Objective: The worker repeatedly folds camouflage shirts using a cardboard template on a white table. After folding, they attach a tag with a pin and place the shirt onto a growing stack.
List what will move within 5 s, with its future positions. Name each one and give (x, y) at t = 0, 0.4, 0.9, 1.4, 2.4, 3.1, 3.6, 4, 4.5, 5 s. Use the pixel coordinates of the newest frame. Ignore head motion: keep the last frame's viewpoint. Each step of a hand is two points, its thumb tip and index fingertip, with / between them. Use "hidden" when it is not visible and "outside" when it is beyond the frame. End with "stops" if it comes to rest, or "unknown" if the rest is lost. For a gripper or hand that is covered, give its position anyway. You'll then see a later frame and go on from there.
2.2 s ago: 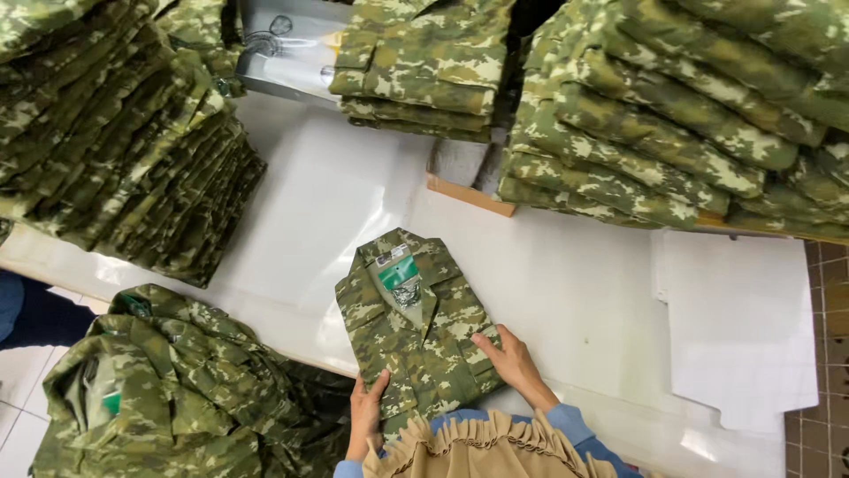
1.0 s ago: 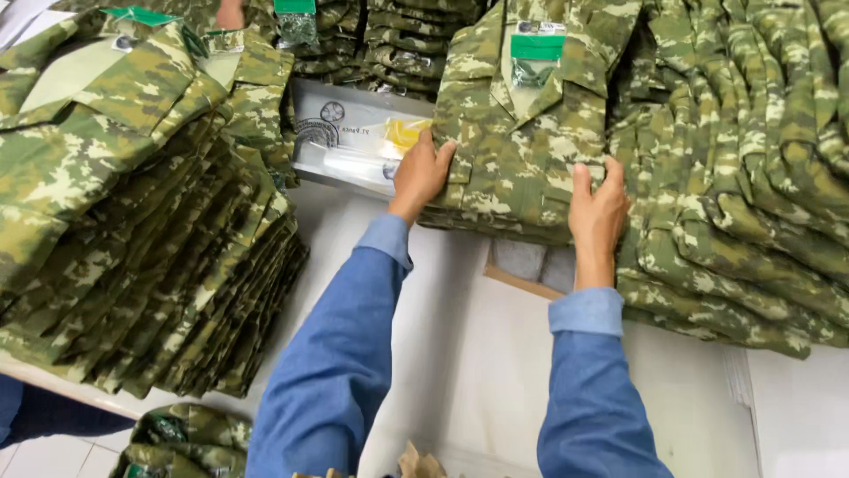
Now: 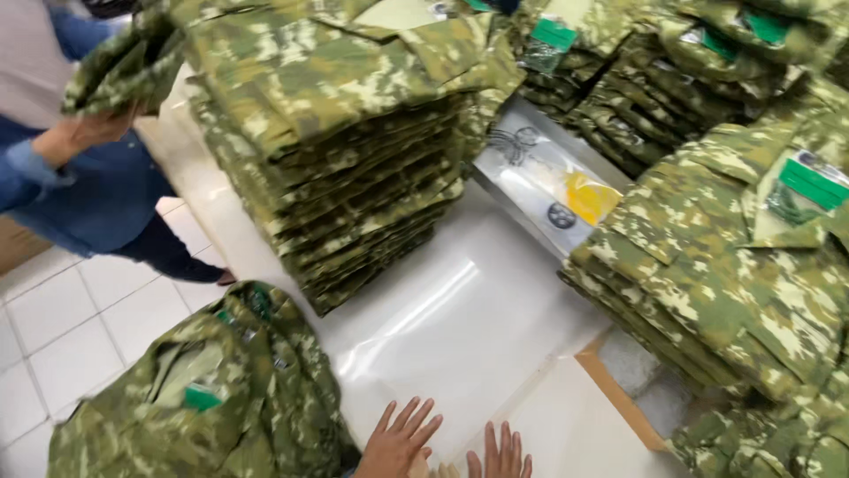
camouflage shirt with green tag: hidden hidden hidden (245, 434) outside outside outside outside outside outside
left hand: (439, 447)/(451, 411) (439, 453)/(446, 421) outside outside outside outside/(349, 413) outside outside/(487, 456) outside outside
right hand: (469, 452)/(491, 422) (483, 467)/(499, 436) outside outside/(502, 477) (188, 470)/outside outside outside outside outside outside

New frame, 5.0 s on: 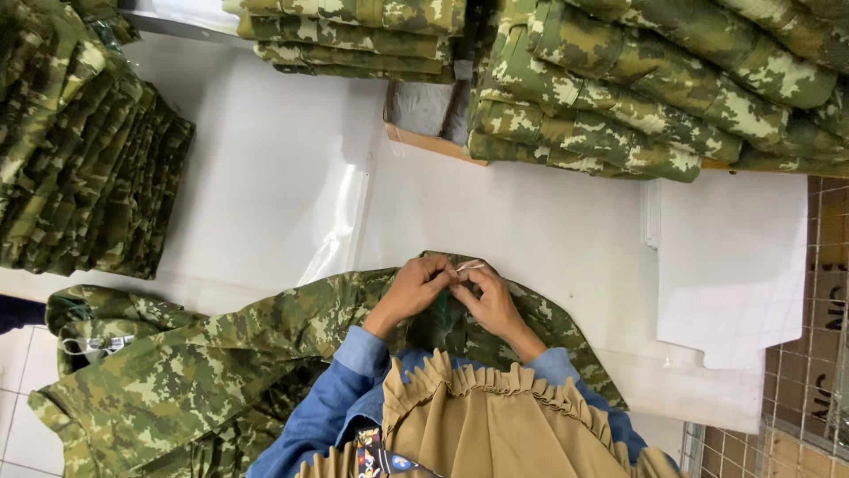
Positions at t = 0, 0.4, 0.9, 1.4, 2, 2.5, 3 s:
camouflage shirt with green tag: (444, 332) (458, 334) (447, 321) (430, 343) (448, 309) (440, 300) (440, 317)
left hand: (456, 274)/(454, 290) (465, 253)/(460, 292) (383, 260)/(382, 248) (363, 288)/(347, 268) (339, 200)/(338, 207) (349, 197)/(338, 201) (404, 296)/(403, 292)
right hand: (452, 293)/(454, 290) (483, 255)/(491, 287) (616, 278)/(608, 308) (557, 343)/(595, 325) (525, 201)/(548, 217) (512, 214)/(529, 208) (538, 268)/(553, 290)

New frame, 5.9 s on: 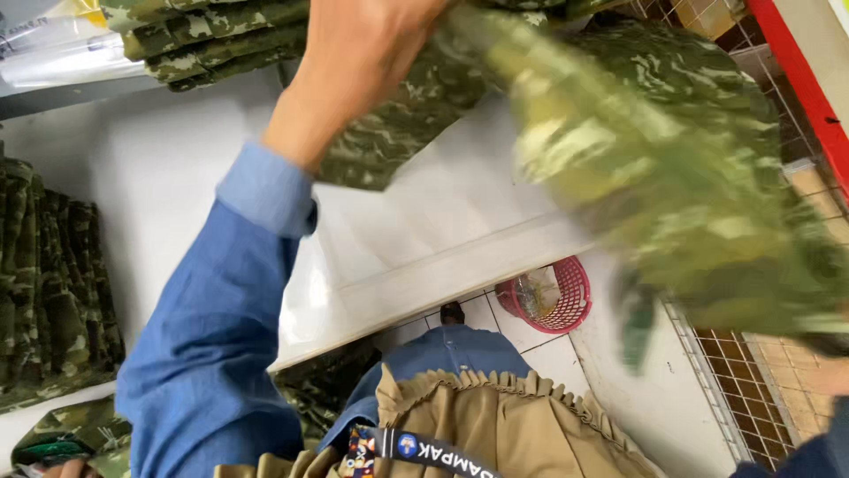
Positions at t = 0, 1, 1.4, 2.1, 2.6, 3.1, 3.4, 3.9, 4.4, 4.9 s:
camouflage shirt with green tag: (663, 186) (429, 213) (427, 196) (387, 180) (382, 199) (384, 213) (376, 219) (368, 216) (398, 205) (426, 195)
right hand: (695, 350)/(719, 337) (479, 228)/(481, 197) (489, 164)/(499, 142) (482, 161)/(488, 142) (487, 152)/(500, 135) (490, 170)/(507, 146) (492, 170)/(507, 148) (495, 171)/(507, 148) stops

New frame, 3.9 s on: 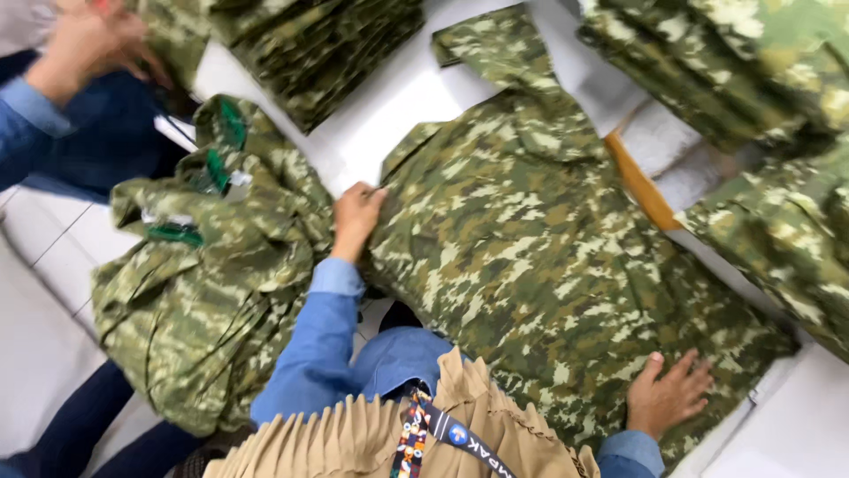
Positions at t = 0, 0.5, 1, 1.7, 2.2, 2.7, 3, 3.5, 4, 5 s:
camouflage shirt with green tag: (550, 266) (575, 284) (600, 306) (574, 304) (574, 304) (574, 304) (574, 304) (574, 304) (594, 242) (572, 258)
white cardboard folding template: (796, 425) (796, 425) (796, 425) (796, 425) outside (736, 436) (569, 351) (503, 234) (486, 210) (459, 212)
left hand: (388, 189)/(380, 193) (480, 134)/(455, 135) (531, 269)/(544, 237) (569, 367)/(580, 332) outside/(671, 438) (618, 381)/(608, 379) (508, 267)/(507, 289) (367, 169)/(366, 144) (369, 177)/(373, 141) (439, 190)/(430, 160)
right hand: (662, 358)/(697, 359) (653, 364)/(692, 361) (657, 361)/(689, 355) (759, 439)/(768, 429) (782, 446)/(793, 402) outside (645, 390)/(636, 380) (565, 272)/(573, 270) (541, 247)/(548, 246) (505, 278)/(500, 292)

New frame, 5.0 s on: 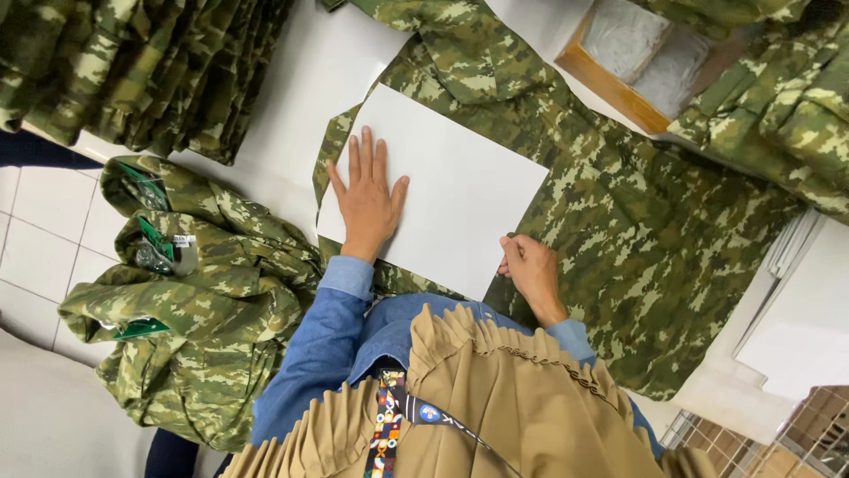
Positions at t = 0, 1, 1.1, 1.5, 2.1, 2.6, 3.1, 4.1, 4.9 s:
camouflage shirt with green tag: (577, 212) (577, 212) (577, 212) (577, 212) (577, 212) (577, 212) (572, 197) (543, 236) (572, 256)
white cardboard folding template: (435, 193) (433, 188) (439, 189) (439, 191) (442, 195) (431, 189) (421, 190) (413, 213) (408, 200)
left hand: (405, 181)/(384, 148) (442, 197)/(425, 155) (446, 198)/(429, 155) (449, 203)/(430, 156) (451, 206)/(430, 158) (440, 198)/(424, 152) (444, 198)/(426, 154) (402, 162)/(397, 176) (522, 220)/(522, 159)
right hand: (506, 246)/(504, 260) (503, 264)/(509, 236) (502, 266)/(509, 236) (502, 266)/(512, 234) (602, 317)/(596, 320) (661, 421)/(693, 427) (414, 23)/outside (504, 234)/(475, 211) (503, 269)/(501, 248)

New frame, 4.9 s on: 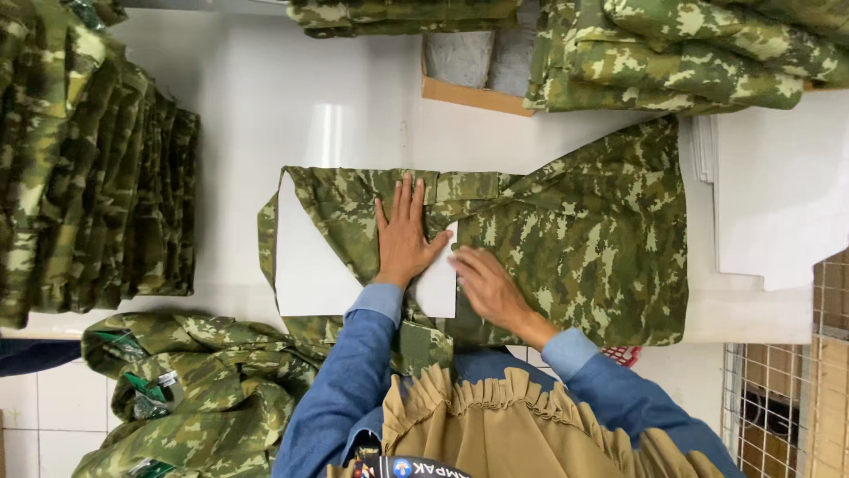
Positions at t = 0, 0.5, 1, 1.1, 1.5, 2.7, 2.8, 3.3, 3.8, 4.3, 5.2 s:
camouflage shirt with green tag: (497, 246) (497, 244) (504, 246) (502, 250) (503, 258) (522, 238) (520, 238) (486, 266) (471, 286) (489, 294) (513, 251)
left hand: (450, 235)/(422, 186) (428, 244)/(423, 242) (433, 244)/(433, 225) (435, 246)/(430, 235) (432, 244)/(428, 241) (441, 225)/(430, 227) (420, 226)/(411, 223) (349, 243)/(347, 225) (347, 244)/(350, 229) (381, 284)/(393, 262) (376, 257)/(373, 262)
right hand: (457, 284)/(446, 266) (529, 218)/(546, 215) (684, 146)/(682, 144) (709, 230)/(706, 219) (491, 229)/(500, 192) (416, 202)/(406, 172) (415, 205)/(407, 172) (412, 261)/(415, 209) (643, 438)/(661, 433) (569, 449)/(549, 442) (551, 218)/(570, 191)

